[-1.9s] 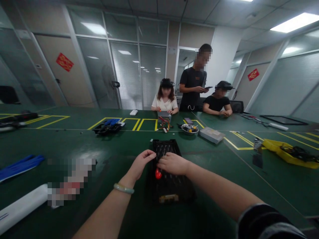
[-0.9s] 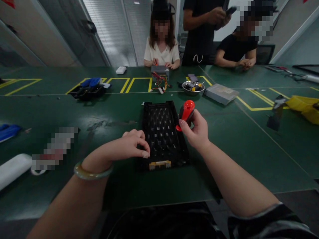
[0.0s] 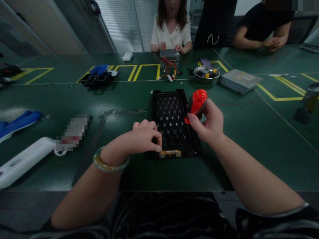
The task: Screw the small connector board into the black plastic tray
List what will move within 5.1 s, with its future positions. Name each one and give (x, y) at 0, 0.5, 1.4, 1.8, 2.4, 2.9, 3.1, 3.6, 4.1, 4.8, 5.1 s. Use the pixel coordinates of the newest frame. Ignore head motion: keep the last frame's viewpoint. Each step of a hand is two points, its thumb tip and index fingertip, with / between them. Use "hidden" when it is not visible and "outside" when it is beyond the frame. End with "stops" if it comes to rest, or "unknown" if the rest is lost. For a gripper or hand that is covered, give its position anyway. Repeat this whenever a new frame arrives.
red and black screwdriver: (194, 110) (189, 116) (182, 133) (181, 129) (181, 131) (216, 105) (202, 109) (200, 108) stops
left hand: (161, 149)/(159, 148) (159, 143)/(158, 147) (159, 146)/(156, 149) (159, 146)/(156, 148) (158, 145)/(156, 148) (163, 137)/(162, 140) (169, 136)/(170, 137) (166, 136)/(166, 137) (164, 134)/(163, 133) (169, 129)/(167, 129) (170, 126)/(170, 126)
right hand: (188, 115)/(192, 112) (189, 121)/(189, 112) (169, 144)/(174, 132) (169, 140)/(176, 122) (166, 145)/(167, 125) (198, 107)/(205, 104) (189, 115)/(194, 112) (187, 115)/(192, 112) stops

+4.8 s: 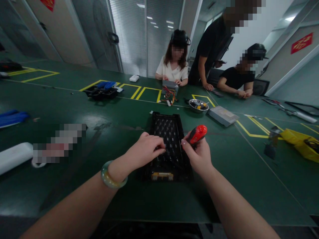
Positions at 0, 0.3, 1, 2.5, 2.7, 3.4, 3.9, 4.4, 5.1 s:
red and black screwdriver: (193, 137) (193, 137) (187, 160) (188, 160) (188, 159) (204, 145) (202, 146) (213, 151) (200, 150)
left hand: (165, 151)/(163, 150) (166, 148)/(166, 148) (168, 143)/(167, 133) (171, 148)/(172, 146) (171, 148)/(171, 145) (171, 169)/(172, 168) (173, 170)/(173, 172) stops
right hand: (183, 141)/(186, 139) (183, 141)/(185, 140) (176, 150)/(175, 146) (176, 150)/(175, 148) (176, 150)/(174, 148) (190, 144)/(196, 134) (188, 144)/(193, 134) (206, 143)/(203, 139) (187, 153)/(191, 142)

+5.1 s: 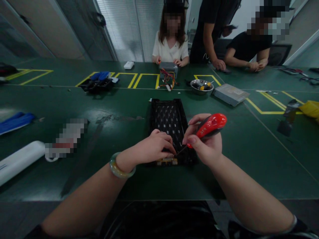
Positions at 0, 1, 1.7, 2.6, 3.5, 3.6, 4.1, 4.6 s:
red and black screwdriver: (201, 132) (189, 134) (191, 130) (210, 124) (196, 121) (196, 121) (196, 121) (198, 126)
left hand: (174, 155)/(176, 156) (173, 157)/(175, 157) (173, 157)/(175, 156) (174, 157)/(176, 156) (169, 143)/(171, 144) (170, 146)/(171, 147) (168, 147)/(170, 147) (169, 132)/(171, 132)
right hand: (187, 136)/(191, 124) (185, 141)/(181, 122) (179, 142)/(180, 132) (201, 116)/(203, 117) (182, 123)/(188, 124) (182, 124)/(187, 124) (182, 123)/(187, 124) (182, 126)/(186, 124)

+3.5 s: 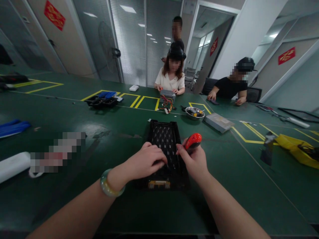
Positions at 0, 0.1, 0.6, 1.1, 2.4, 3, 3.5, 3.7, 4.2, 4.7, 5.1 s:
red and black screwdriver: (189, 145) (189, 146) (189, 145) (191, 150) (181, 165) (178, 162) (179, 159) (179, 159) (181, 161) (181, 161) (197, 151)
tiny black screw: hidden hidden hidden (169, 151) (168, 153) (167, 152) (168, 152) (168, 151) (169, 151) (168, 151) (173, 165)
left hand: (163, 164)/(166, 165) (164, 167)/(166, 168) (163, 168)/(164, 169) (165, 154)/(167, 153) (166, 156)/(165, 154) (167, 155)/(165, 154) (167, 154)/(167, 153) (166, 154)/(167, 152) (167, 153)/(168, 151) (167, 153)/(166, 150) (170, 166)/(171, 164)
right hand: (177, 146)/(182, 147) (177, 147)/(181, 147) (177, 146)/(181, 147) (177, 149)/(180, 147) (171, 158)/(169, 155) (171, 156)/(169, 154) (172, 155)/(170, 153) (171, 155)/(171, 154) (172, 155)/(171, 153) (171, 156)/(171, 153) (180, 148)/(182, 144)

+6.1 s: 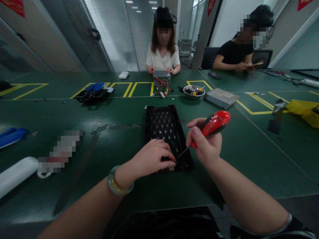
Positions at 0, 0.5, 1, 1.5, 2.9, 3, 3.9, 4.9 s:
red and black screwdriver: (205, 132) (196, 136) (184, 134) (185, 138) (189, 138) (188, 138) (173, 137) (172, 144)
left hand: (176, 165)/(175, 162) (176, 170)/(174, 162) (177, 169)/(176, 164) (173, 165)/(176, 162) (176, 166)/(175, 166) (176, 166)/(175, 166) (178, 167)/(178, 162) (172, 149)/(174, 146)
right hand: (193, 128)/(189, 127) (181, 139)/(179, 133) (176, 148)/(177, 138) (171, 158)/(179, 140) (178, 149)/(180, 136) (177, 150)/(181, 136) (173, 138)/(164, 133) (172, 142)/(165, 141)

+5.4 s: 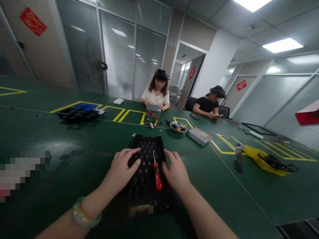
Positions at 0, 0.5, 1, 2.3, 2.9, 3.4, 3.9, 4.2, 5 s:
red and black screwdriver: (157, 173) (157, 173) (157, 173) (157, 173) (157, 173) (197, 181) (254, 194) (255, 194) (253, 192)
black plastic tray: (147, 172) (147, 173) (146, 172) (237, 184) (240, 187) stops
left hand: (139, 159)/(140, 151) (132, 160)/(133, 152) (131, 160)/(133, 151) (134, 152)/(134, 157) (134, 152)/(134, 156) stops
right hand: (165, 163)/(164, 152) (165, 166)/(165, 166) (162, 167)/(165, 167) (254, 183)/(251, 182) (259, 188)/(258, 184) unknown

